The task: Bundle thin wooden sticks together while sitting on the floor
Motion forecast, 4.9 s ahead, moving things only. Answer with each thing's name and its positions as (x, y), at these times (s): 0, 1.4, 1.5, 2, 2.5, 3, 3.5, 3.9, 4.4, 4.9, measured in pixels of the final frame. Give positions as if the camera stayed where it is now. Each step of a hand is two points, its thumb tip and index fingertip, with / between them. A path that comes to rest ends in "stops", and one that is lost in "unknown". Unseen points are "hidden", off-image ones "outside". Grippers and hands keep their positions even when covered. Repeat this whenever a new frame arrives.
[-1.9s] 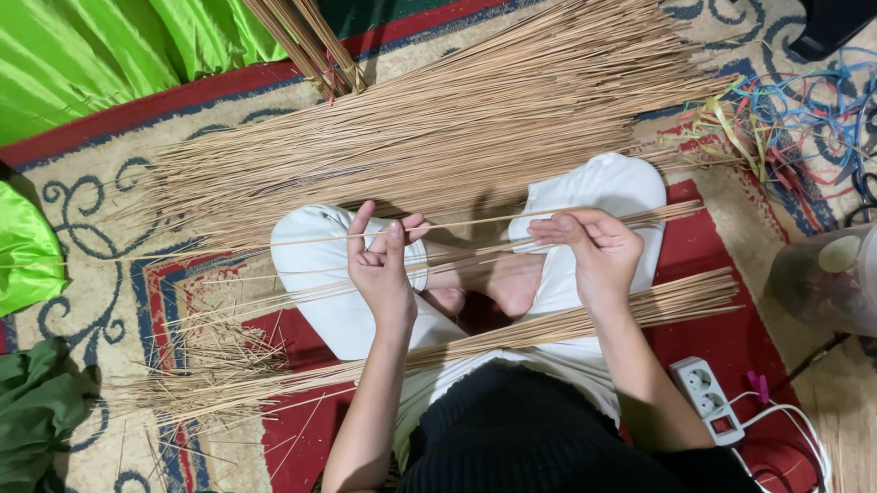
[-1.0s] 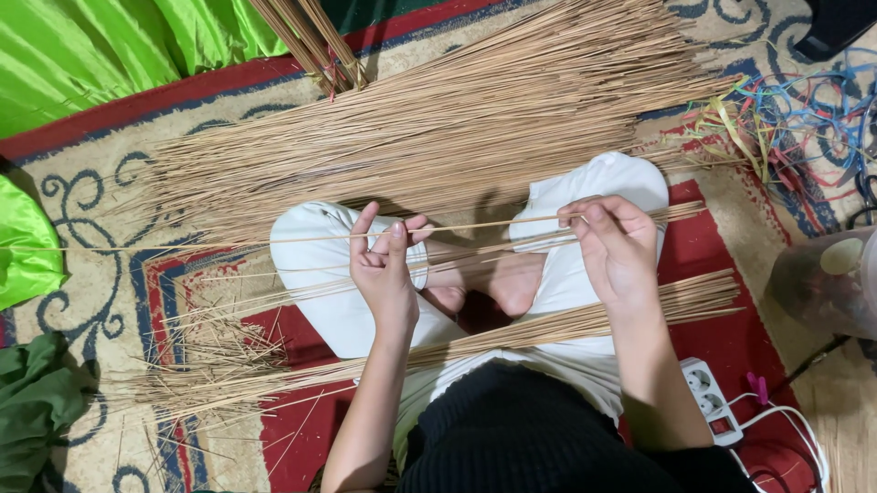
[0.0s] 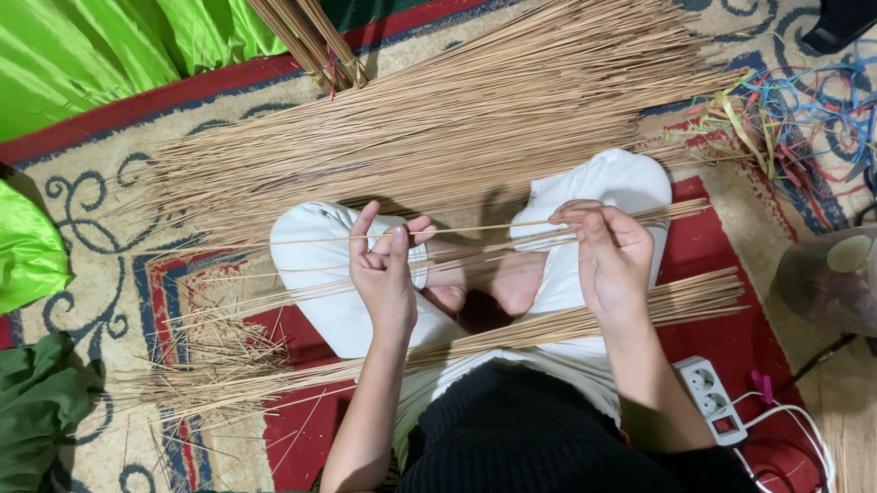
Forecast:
single thin wooden stick: (308, 240) (315, 254) (315, 254) (313, 259) (314, 257) (313, 258) (313, 254) stops
left hand: (399, 230)/(374, 205) (428, 235)/(410, 233) (427, 235)/(410, 234) (422, 235)/(404, 232) (429, 241)/(410, 236) (430, 241)/(411, 237) (431, 243)/(410, 234) (435, 237)/(421, 229) stops
right hand: (591, 215)/(571, 215) (557, 222)/(559, 226) (555, 224)/(556, 228) (534, 239)/(525, 224) (559, 228)/(555, 221) (533, 240)/(535, 240) (593, 217)/(571, 220) (586, 218)/(572, 217) (556, 228)/(557, 226) (532, 244)/(530, 246)

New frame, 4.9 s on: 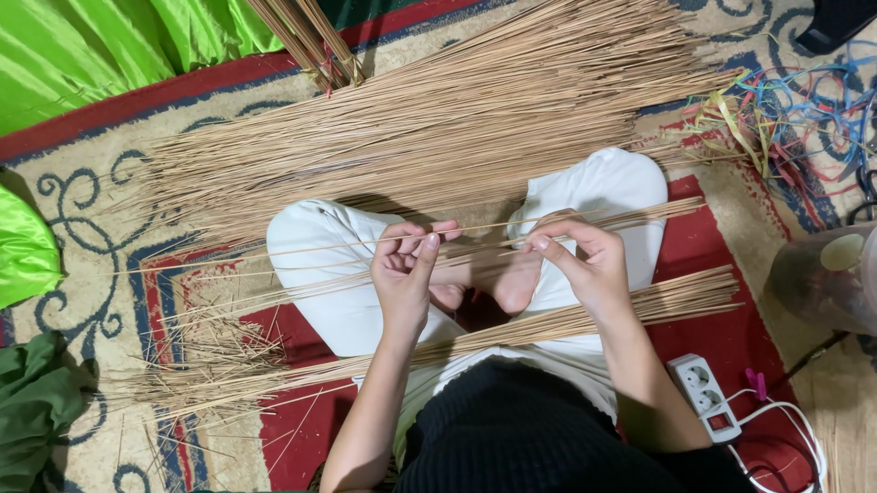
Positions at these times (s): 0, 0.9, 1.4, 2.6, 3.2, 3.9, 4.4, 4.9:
right hand: (531, 243)/(528, 244) (561, 226)/(561, 227) (518, 258)/(519, 260) (558, 223)/(558, 219) (548, 229)/(533, 223) (561, 221)/(560, 213) (590, 211)/(569, 205) (586, 217)/(569, 204)

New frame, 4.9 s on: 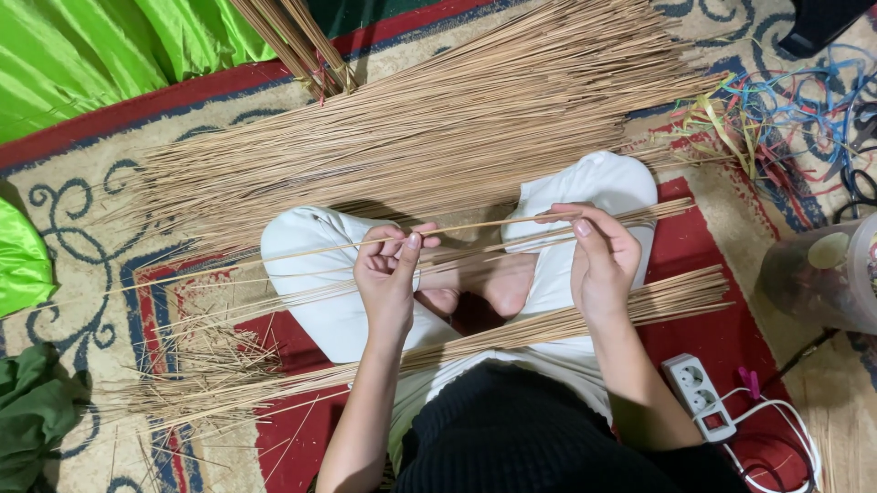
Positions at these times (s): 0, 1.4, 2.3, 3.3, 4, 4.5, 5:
single thin wooden stick: (310, 252) (311, 259) (373, 241) (395, 243) (397, 241) (491, 226) (508, 248)
left hand: (415, 234)/(401, 236) (414, 238)/(401, 243) (406, 236)/(413, 223) (422, 237)/(431, 228) (426, 237)/(434, 225) (416, 235)/(435, 231) (439, 244)/(459, 250)
right hand: (574, 220)/(558, 208) (526, 232)/(512, 222) (614, 200)/(586, 209) (556, 217)/(550, 220) (532, 230)/(525, 227) (585, 209)/(565, 216) (560, 222)/(545, 233)

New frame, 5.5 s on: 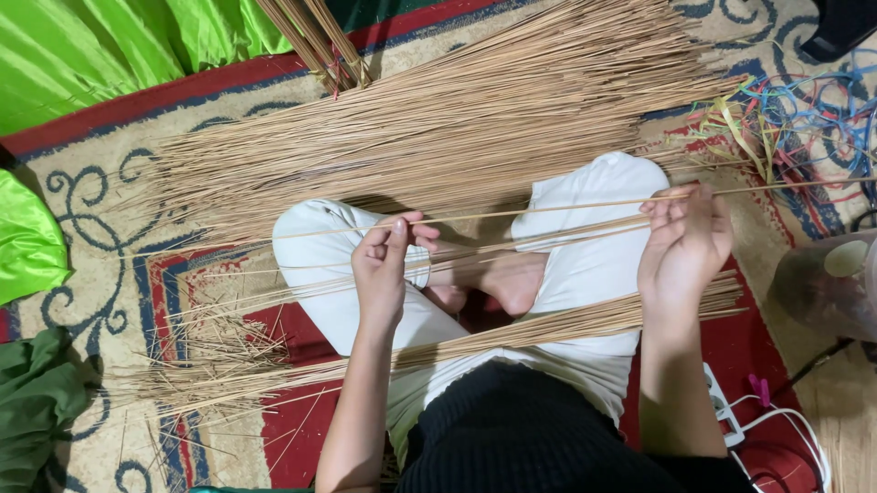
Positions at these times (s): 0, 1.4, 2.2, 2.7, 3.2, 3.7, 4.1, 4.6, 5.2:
single thin wooden stick: (575, 207) (591, 224) (579, 230) (584, 228) (582, 229) (584, 228) (584, 228) (582, 235) (581, 239)
left hand: (402, 220)/(421, 216) (458, 236)/(477, 234) (460, 239)/(478, 232) (456, 240)/(473, 236) (449, 239)/(465, 232) (452, 244)/(458, 233) (454, 244)/(461, 231) (492, 256)/(492, 245) (489, 263)/(488, 251)
right hand: (702, 188)/(687, 204) (546, 223)/(535, 231) (577, 222)/(575, 228) (589, 214)/(583, 223) (583, 222)/(571, 232) (589, 222)/(573, 228) (583, 223)/(568, 227) (538, 238)/(527, 242) (534, 242)/(525, 247)

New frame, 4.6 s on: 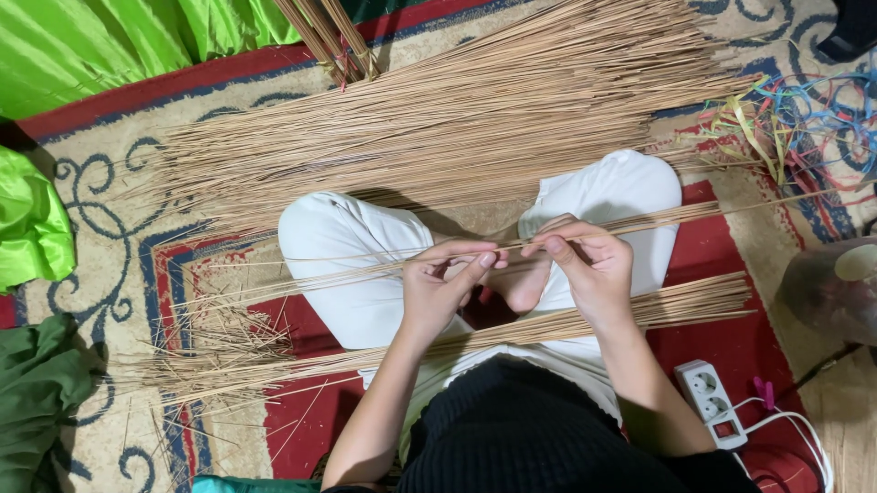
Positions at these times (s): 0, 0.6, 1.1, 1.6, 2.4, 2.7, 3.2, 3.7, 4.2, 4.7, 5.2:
single thin wooden stick: (589, 236) (589, 240) (589, 248) (590, 242) (589, 236) (591, 236) (604, 208) (627, 214) (582, 215) (537, 212) (420, 215)
left hand: (498, 255)/(498, 244) (494, 261)/(494, 249) (488, 260)/(489, 252) (472, 247)/(491, 247) (491, 262)/(484, 247) (493, 263)/(487, 253) (392, 221)/(397, 219) (454, 233)/(462, 224) (443, 229)/(447, 231) (393, 218)/(409, 215) (361, 217)/(380, 209)
right hand: (545, 238)/(534, 241) (541, 241)/(531, 246) (536, 251)/(526, 256) (544, 242)/(533, 247) (556, 236)/(546, 245) (552, 240)/(542, 247) (624, 205)/(612, 209) (570, 216)/(567, 221) (585, 211)/(583, 217) (619, 206)/(613, 209) (639, 201)/(626, 210)

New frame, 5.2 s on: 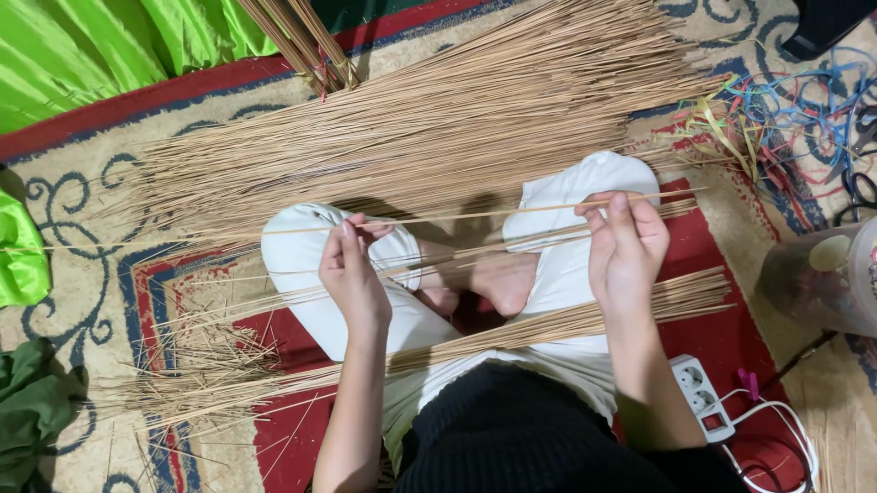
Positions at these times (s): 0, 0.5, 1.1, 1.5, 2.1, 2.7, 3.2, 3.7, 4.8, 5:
single thin wooden stick: (404, 222) (341, 249) (321, 247) (324, 256) (309, 268) (306, 273) (304, 266) stops
left hand: (344, 226)/(364, 217) (433, 237)/(446, 236) (408, 233)/(426, 228) (433, 242)/(438, 233) (431, 243)/(435, 234) (431, 243)/(434, 236) (426, 239)/(432, 231) (433, 239)/(439, 229) stops
right hand: (619, 201)/(607, 210) (553, 224)/(543, 232) (567, 224)/(553, 221) (550, 232)/(538, 225) (583, 219)/(579, 214) (547, 227)/(542, 228) (590, 213)/(572, 212) (577, 221)/(571, 212) (601, 216)/(571, 219) (587, 216)/(572, 216)

